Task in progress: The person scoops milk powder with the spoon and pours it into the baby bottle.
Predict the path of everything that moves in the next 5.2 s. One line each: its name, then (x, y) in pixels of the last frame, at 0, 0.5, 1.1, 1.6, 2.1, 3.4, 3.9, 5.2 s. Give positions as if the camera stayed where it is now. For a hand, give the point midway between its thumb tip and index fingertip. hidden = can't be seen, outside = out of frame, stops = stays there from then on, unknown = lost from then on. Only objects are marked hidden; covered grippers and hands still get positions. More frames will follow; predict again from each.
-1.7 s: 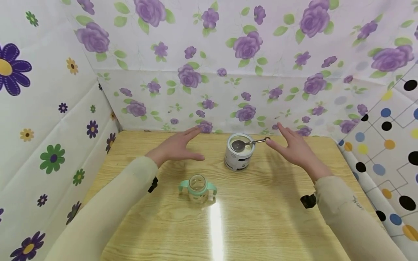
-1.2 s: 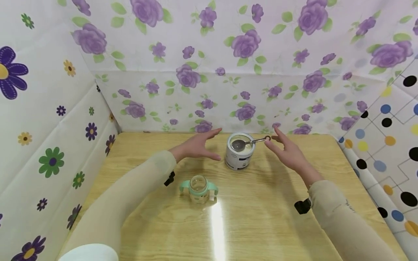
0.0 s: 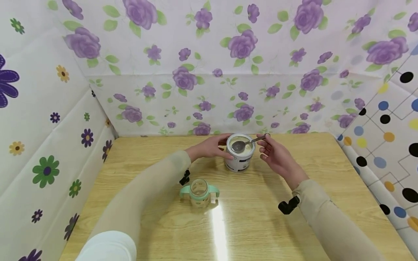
right hand: (258, 135) (254, 131) (252, 129) (250, 135) (255, 138) (260, 138) stops

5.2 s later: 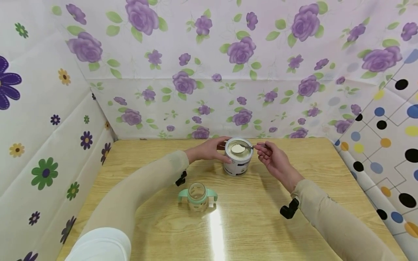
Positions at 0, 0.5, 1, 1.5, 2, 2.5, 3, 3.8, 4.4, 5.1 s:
brown spoon: (250, 148) (249, 147) (250, 147) (250, 148) (249, 148) (236, 148) (211, 171) (206, 180) (204, 181) (206, 186)
left hand: (230, 149) (203, 148) (177, 179) (188, 192) (197, 191) stops
right hand: (258, 142) (257, 142) (257, 141) (258, 141) (258, 141) (248, 140) (220, 158) (210, 167) (205, 170) (207, 178)

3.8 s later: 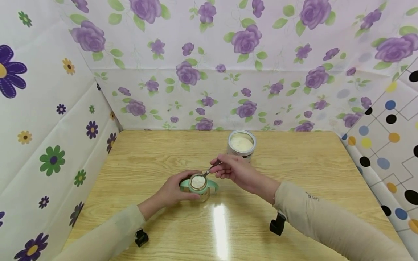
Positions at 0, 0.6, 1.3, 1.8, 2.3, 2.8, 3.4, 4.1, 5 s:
brown spoon: (208, 173) (206, 173) (207, 178) (206, 174) (212, 162) (248, 133) (251, 138) (253, 139) (255, 136)
left hand: (199, 182) (199, 182) (199, 183) (199, 183) (198, 183) (199, 183) (198, 182) (212, 140) (237, 143)
right hand: (212, 159) (207, 163) (209, 170) (207, 163) (222, 147) (258, 124) (257, 132) stops

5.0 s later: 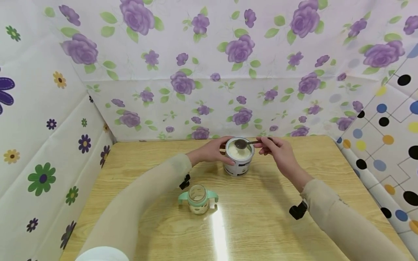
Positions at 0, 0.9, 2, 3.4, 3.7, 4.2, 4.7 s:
brown spoon: (252, 143) (245, 153) (250, 147) stops
left hand: (234, 150) (234, 151) (235, 151) (234, 151) (234, 151) (226, 150) (188, 159)
right hand: (254, 139) (245, 148) (257, 144) (257, 145) (258, 144) (257, 145) (254, 145)

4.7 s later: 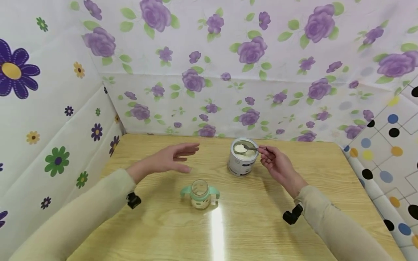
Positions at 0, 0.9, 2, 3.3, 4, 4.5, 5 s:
brown spoon: (253, 149) (255, 147) (218, 168) (210, 178) stops
left hand: (194, 155) (200, 185) stops
right hand: (260, 146) (264, 144) (227, 159) (213, 166) (211, 175) (213, 176) (208, 173)

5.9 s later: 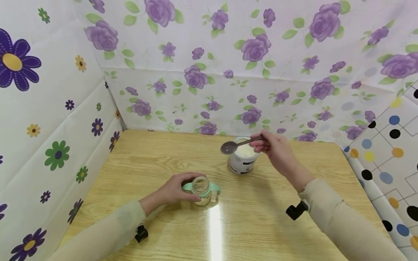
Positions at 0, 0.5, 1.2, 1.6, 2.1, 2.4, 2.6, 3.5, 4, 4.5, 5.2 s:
brown spoon: (243, 143) (257, 144) (254, 145) (255, 145) (255, 146) (255, 146) (258, 145) (250, 147) (251, 151) (254, 149) (258, 148)
left hand: (201, 185) (201, 186) (200, 163) (221, 143) (236, 147) (240, 148) stops
right hand: (252, 134) (263, 136) (259, 139) (260, 140) (260, 141) (259, 141) (260, 140) (248, 146) (250, 148) (259, 145) (267, 144)

